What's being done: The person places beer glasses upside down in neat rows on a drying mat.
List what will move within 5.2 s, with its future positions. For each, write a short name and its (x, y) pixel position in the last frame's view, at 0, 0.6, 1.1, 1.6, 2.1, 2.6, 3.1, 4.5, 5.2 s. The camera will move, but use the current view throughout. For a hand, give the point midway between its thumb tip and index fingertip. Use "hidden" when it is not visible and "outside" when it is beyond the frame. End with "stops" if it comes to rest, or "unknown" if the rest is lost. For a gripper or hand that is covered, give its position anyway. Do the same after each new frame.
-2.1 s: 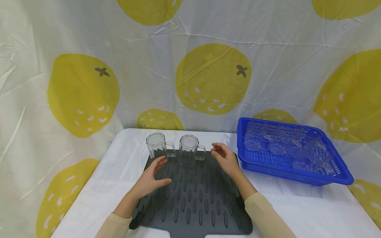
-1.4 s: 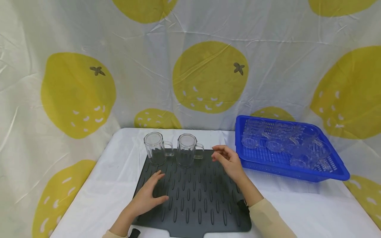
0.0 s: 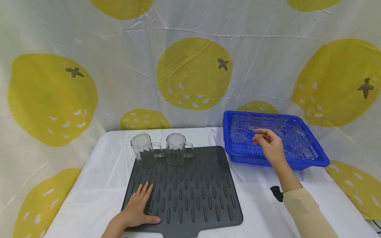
clear beer glass with handle: (293, 144) (293, 144) (293, 144) (293, 144) (290, 143) (289, 143) (291, 143) (292, 132) (277, 126)
right hand: (259, 133) (302, 133) (313, 138) (315, 148) (312, 150) (310, 150) (306, 144) (312, 130) (297, 124)

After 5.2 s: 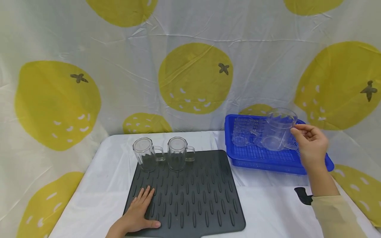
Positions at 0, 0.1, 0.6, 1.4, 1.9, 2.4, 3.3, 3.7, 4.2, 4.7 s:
clear beer glass with handle: (277, 130) (272, 130) (255, 134) (235, 143) (222, 147) (210, 153) (203, 158) (202, 159) (200, 162) (195, 176)
right hand: (299, 128) (294, 128) (275, 131) (255, 139) (243, 144) (231, 147) (223, 152) (222, 155) (219, 160) (217, 168)

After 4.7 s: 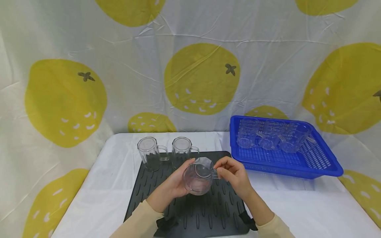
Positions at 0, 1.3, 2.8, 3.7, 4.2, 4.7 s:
clear beer glass with handle: (199, 177) (201, 185) (201, 177) (205, 171) (208, 161) (210, 155)
left hand: (204, 164) (203, 166) (205, 172) (208, 165) (212, 154) (216, 147)
right hand: (221, 170) (226, 168) (229, 165) (224, 163) (226, 155) (229, 149)

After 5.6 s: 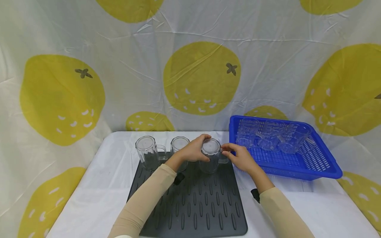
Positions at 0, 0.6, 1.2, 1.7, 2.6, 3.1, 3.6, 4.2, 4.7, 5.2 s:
left hand: (215, 148) (215, 149) (215, 145) (205, 149) (166, 194) (160, 201) (161, 208) (161, 212) stops
right hand: (225, 151) (226, 152) (227, 150) (228, 148) (237, 144) (251, 141) (264, 131) (268, 125) (266, 130) (264, 132)

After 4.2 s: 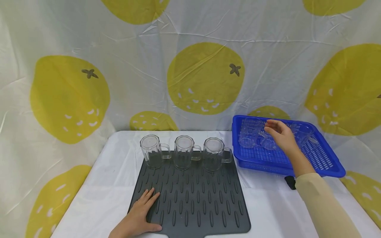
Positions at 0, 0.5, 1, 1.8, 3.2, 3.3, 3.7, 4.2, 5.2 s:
clear beer glass with handle: (249, 134) (249, 134) (249, 134) (249, 134) (256, 136) (256, 136) (254, 133) (254, 131) (246, 132)
right hand: (271, 124) (269, 129) (267, 131) (265, 133) (271, 130) (270, 130) (270, 128) (272, 127) (268, 129)

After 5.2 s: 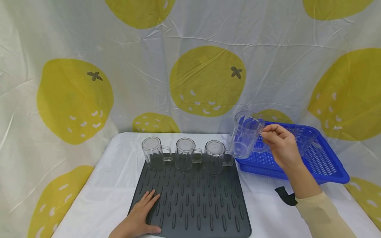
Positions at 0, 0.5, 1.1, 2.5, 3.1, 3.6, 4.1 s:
clear beer glass with handle: (245, 135) (229, 144) (211, 155) (191, 168) (192, 167) (191, 167) (189, 170)
right hand: (269, 133) (255, 142) (237, 152) (214, 164) (215, 164) (211, 164) (208, 170)

